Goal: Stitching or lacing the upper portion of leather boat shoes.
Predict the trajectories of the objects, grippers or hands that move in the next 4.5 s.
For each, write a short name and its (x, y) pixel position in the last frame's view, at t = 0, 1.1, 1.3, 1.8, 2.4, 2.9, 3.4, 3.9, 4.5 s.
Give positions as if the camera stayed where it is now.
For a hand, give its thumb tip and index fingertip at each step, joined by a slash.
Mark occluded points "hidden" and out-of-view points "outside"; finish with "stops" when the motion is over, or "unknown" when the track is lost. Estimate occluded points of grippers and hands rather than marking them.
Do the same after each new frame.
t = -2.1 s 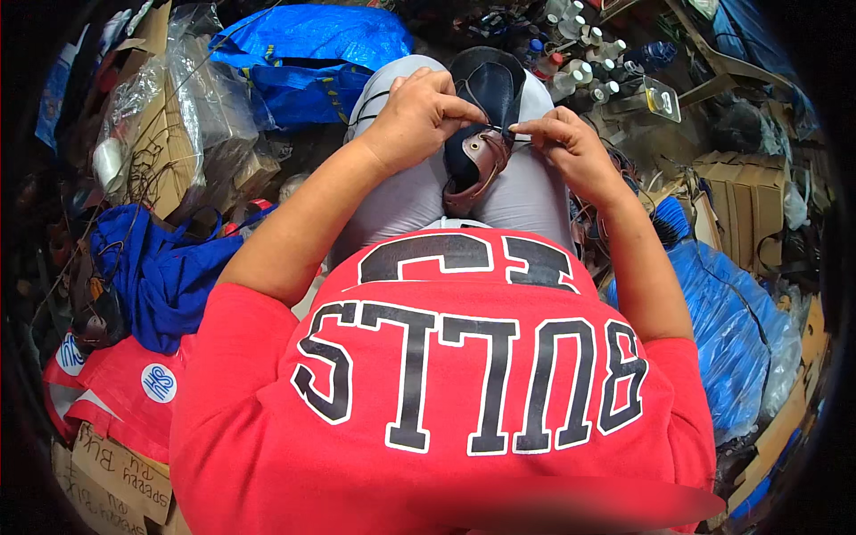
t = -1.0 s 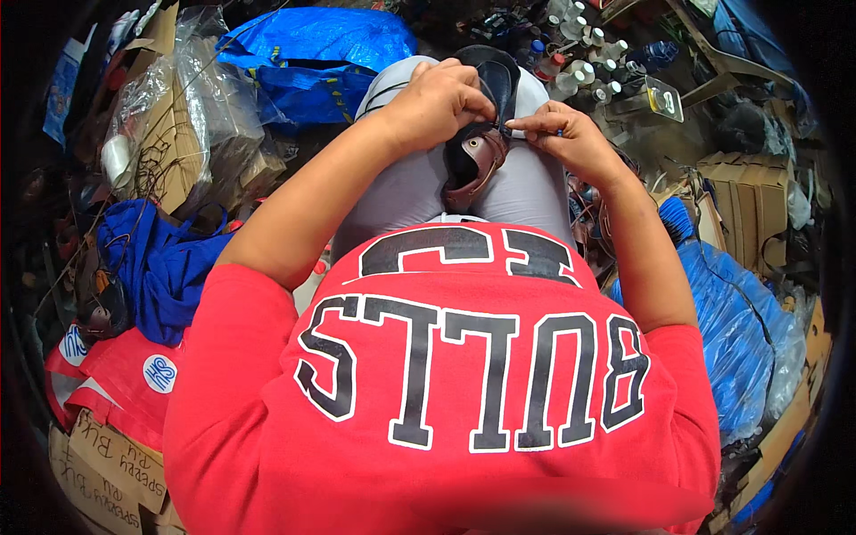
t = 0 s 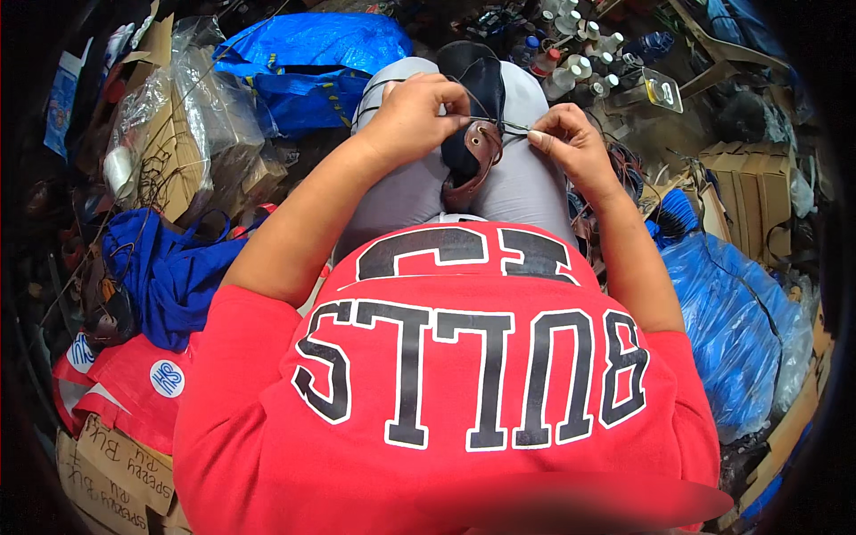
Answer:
dark stitching cord with needles: (506, 130) (492, 121) (491, 118) (489, 120) (498, 122) (494, 120) (500, 126) (512, 127) (511, 125)
left hand: (460, 118)/(458, 113) (427, 114)/(431, 114) (277, 117)/(279, 119) (293, 128)/(295, 125) (345, 117)/(361, 71) (253, 103)/(254, 116) (454, 103)/(479, 76) (493, 116)/(489, 82) (491, 119)/(494, 107)
right hand: (532, 138)/(537, 135) (533, 128)/(527, 124) (617, 141)/(614, 139) (579, 155)/(573, 149) (606, 165)/(608, 137) (635, 160)/(637, 166) (651, 169)/(645, 156) (558, 121)/(553, 110) (526, 118)/(519, 109)

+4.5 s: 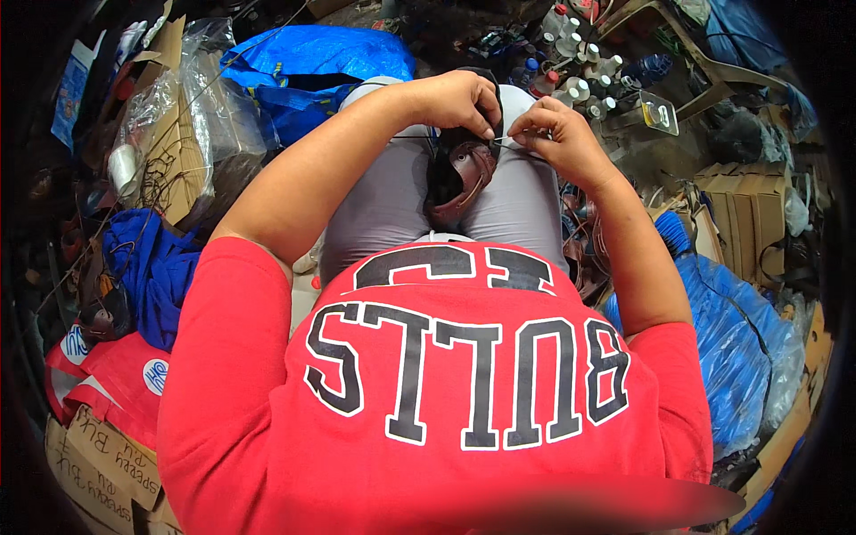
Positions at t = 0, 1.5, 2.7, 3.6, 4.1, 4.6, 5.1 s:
navy and brown leather boat shoe upper: (465, 150) (463, 155) (457, 142) (457, 142) (453, 137) (428, 134) (451, 131)
dark stitching cord with needles: (506, 147) (493, 136) (497, 143) (489, 136) (496, 118) stops
left hand: (487, 141)/(490, 129) (478, 139)/(497, 132) (343, 47)/(346, 86) (374, 88)/(373, 82) (443, 110)/(449, 93) (415, 116)/(427, 94) (443, 106)/(444, 90)
right hand: (521, 141)/(514, 132) (512, 152)/(510, 149) (593, 104)/(585, 121) (572, 142)/(580, 97) (488, 101)/(484, 79) (470, 99)/(480, 101) (484, 104)/(512, 105)

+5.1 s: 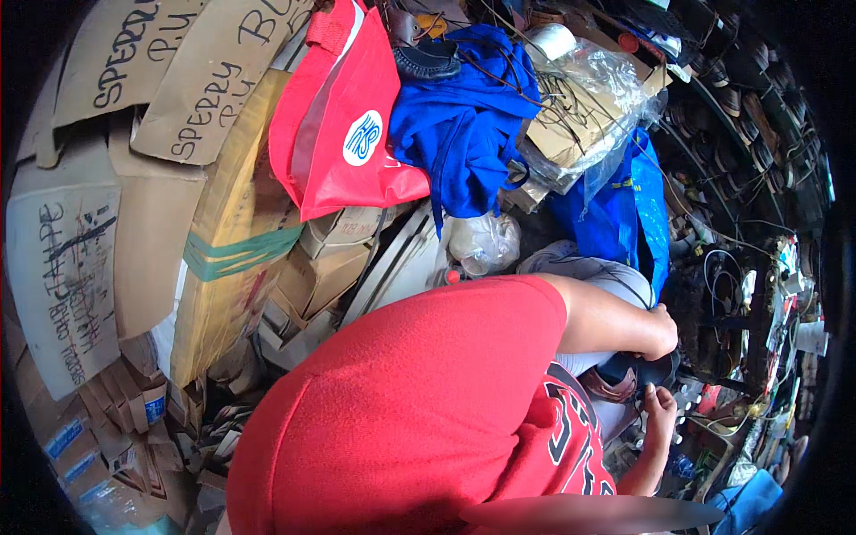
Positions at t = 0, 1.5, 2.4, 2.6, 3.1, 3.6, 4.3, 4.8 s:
dark stitching cord with needles: (638, 393) (632, 385) (631, 390) (631, 391) (628, 390) (630, 389) (630, 382) (626, 364)
left hand: (637, 353)/(646, 347) (638, 381)/(648, 371) (638, 374)/(642, 376) (637, 374)/(642, 377) (629, 370)/(641, 377) (628, 373)/(640, 381) (625, 358)/(632, 356) (619, 232)/(623, 227)
right hand: (648, 386)/(651, 404) (633, 390)/(631, 400) (636, 409)/(638, 398) (638, 408)/(639, 397) (629, 406)/(632, 390) (630, 407)/(633, 389) (636, 371)/(645, 365) (648, 373)/(654, 361)

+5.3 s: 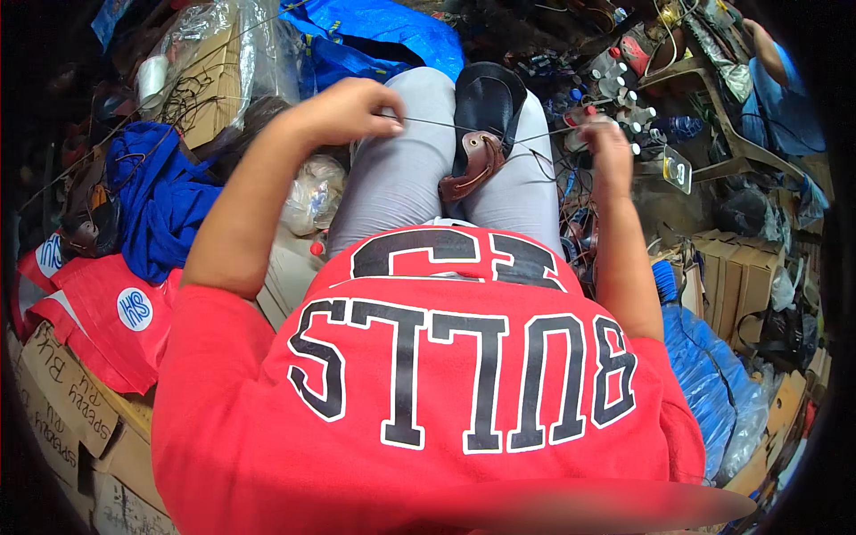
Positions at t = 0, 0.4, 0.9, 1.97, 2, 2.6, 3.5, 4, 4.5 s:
left hand: (395, 132)/(393, 121) (354, 24)/(343, 62) (333, 51)/(335, 87) (447, 143)/(449, 119) (434, 128)/(438, 106) (404, 121)/(435, 107) (463, 125)/(478, 122) (470, 123)/(485, 122) (461, 125)/(481, 119)
right hand: (595, 122)/(585, 127) (542, 157)/(543, 160) (540, 170)/(543, 177) (495, 117)/(509, 92) (497, 118)/(509, 93) (524, 152)/(512, 137) (537, 152)/(508, 135) (531, 149)/(506, 133) (517, 151)/(508, 130)

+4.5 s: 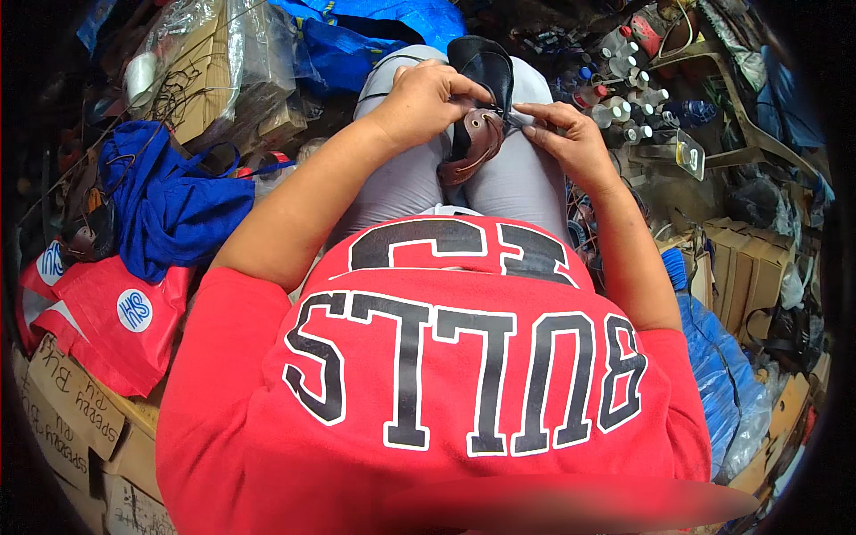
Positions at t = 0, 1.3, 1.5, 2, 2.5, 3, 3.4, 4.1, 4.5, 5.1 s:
left hand: (466, 105)/(487, 99) (475, 103)/(485, 102) (475, 102)/(483, 101) (364, 103)/(379, 98) (393, 67)/(389, 84) (83, 121)/(76, 123) (431, 127)/(453, 92) (207, 75)/(195, 59) (504, 109)/(502, 76) (499, 107)/(491, 99)
right hand: (526, 134)/(517, 111) (584, 127)/(582, 127) (578, 97)/(581, 91) (577, 139)/(572, 137) (643, 95)/(618, 103) (710, 277)/(716, 275) (557, 163)/(558, 154) (668, 189)/(662, 182) (609, 144)/(606, 137) (549, 108)/(544, 100)

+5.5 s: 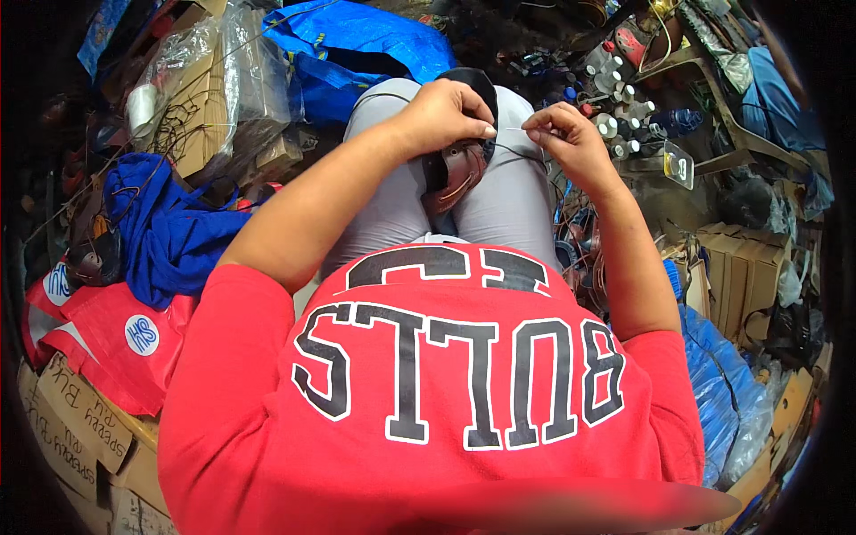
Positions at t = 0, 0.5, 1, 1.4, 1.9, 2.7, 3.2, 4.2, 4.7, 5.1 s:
dark stitching cord with needles: (503, 146) (504, 147) (498, 142) (492, 146) (486, 144) (493, 149) (498, 149) (490, 145) (501, 147) (503, 146)
left hand: (490, 138)/(486, 129) (486, 139)/(482, 129) (488, 136)/(483, 131) (483, 137)/(489, 134) (476, 141)/(493, 137) (473, 138)/(491, 130) (433, 116)/(444, 70) (276, 53)/(273, 92) (277, 71)/(283, 106) (312, 98)/(320, 91)
right hand: (532, 136)/(527, 128) (520, 140)/(516, 133) (518, 142)/(508, 135) (512, 159)/(501, 146) (514, 161)/(496, 146) (519, 153)/(501, 147) (532, 132)/(517, 134) (539, 162)/(557, 170) (565, 178)/(573, 185) (627, 178)/(635, 146)

